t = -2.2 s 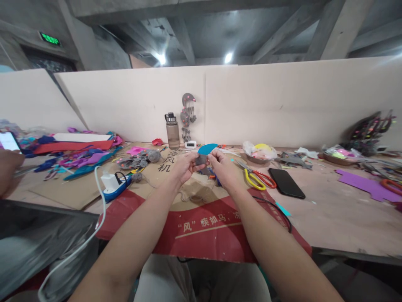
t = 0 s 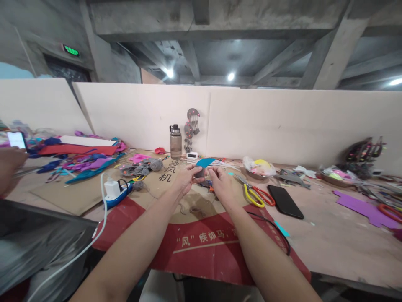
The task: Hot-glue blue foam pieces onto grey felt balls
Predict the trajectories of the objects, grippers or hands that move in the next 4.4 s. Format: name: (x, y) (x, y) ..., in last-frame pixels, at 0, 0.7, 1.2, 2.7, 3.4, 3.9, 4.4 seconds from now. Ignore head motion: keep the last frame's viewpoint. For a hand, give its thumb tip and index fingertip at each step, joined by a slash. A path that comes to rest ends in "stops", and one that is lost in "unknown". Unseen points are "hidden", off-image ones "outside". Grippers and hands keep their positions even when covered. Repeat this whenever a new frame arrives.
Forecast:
blue foam crescent partly wrapped in grey yarn: (203, 165) (183, 154) (186, 156) (188, 158) (194, 160) (204, 165) (205, 166)
blue hot glue gun: (208, 184) (208, 184) (216, 166) (210, 165) (210, 182) stops
left hand: (202, 168)/(202, 168) (181, 158)/(181, 158) (186, 159)/(186, 160) (189, 160)/(188, 161) (195, 165)/(194, 164) (202, 167)/(202, 167) (204, 168)/(202, 171)
right hand: (211, 170)/(208, 173) (216, 180)/(218, 185) (216, 177)/(216, 173) (208, 176)/(209, 169) (214, 178)/(218, 178) (204, 173)/(206, 173) (210, 169)/(210, 171)

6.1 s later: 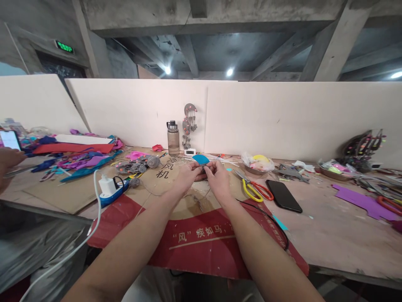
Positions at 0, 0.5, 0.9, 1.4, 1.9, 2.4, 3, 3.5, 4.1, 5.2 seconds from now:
left hand: (206, 168)/(205, 167) (206, 168)/(201, 168) (203, 164)/(202, 167) stops

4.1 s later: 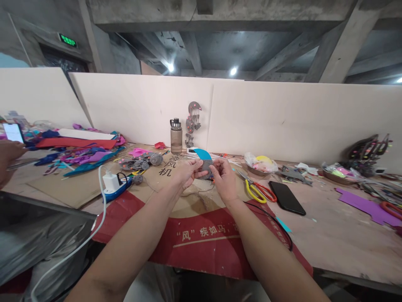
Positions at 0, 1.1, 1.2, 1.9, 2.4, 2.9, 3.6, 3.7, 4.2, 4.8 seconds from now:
blue foam crescent partly wrapped in grey yarn: (205, 159) (205, 160) (205, 160) (205, 160) (203, 159) (171, 150) (201, 154) (207, 156) (209, 161) (202, 166)
left hand: (205, 161)/(204, 165) (205, 163)/(204, 165) (205, 162)/(204, 165) (205, 162)/(204, 165) (203, 160)/(201, 162) (172, 150)/(172, 153) (200, 155)/(200, 158) (207, 159)/(207, 162) (209, 162)/(208, 166) (202, 166)/(202, 171)
right hand: (212, 167)/(213, 164) (212, 168)/(214, 166) (212, 167)/(214, 166) (212, 167)/(213, 164) (212, 167)/(213, 163) (210, 165)/(209, 172) (215, 163)/(214, 161) (216, 162)/(214, 162) (213, 165)/(212, 169) (208, 170)/(210, 169)

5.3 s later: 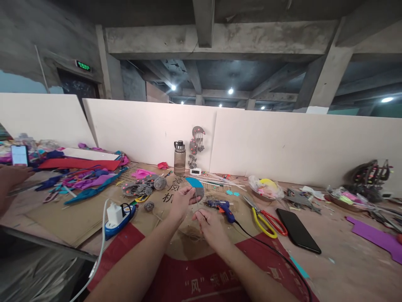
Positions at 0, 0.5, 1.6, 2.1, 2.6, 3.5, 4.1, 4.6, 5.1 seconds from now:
blue foam crescent partly wrapped in grey yarn: (196, 188) (191, 182) (160, 168) (181, 175) (190, 179) (196, 182) stops
blue hot glue gun: (223, 207) (223, 207) (223, 207) (223, 207) (220, 203) (214, 194) stops
small grey yarn ball: (149, 206) (149, 206) hidden (187, 225) stops
left hand: (198, 188)/(196, 193) (191, 184)/(190, 187) (159, 170)/(158, 173) (182, 177)/(182, 180) (190, 181)/(191, 184) (197, 187)/(198, 189) stops
right hand: (197, 213)/(194, 222) (197, 219)/(195, 230) unknown

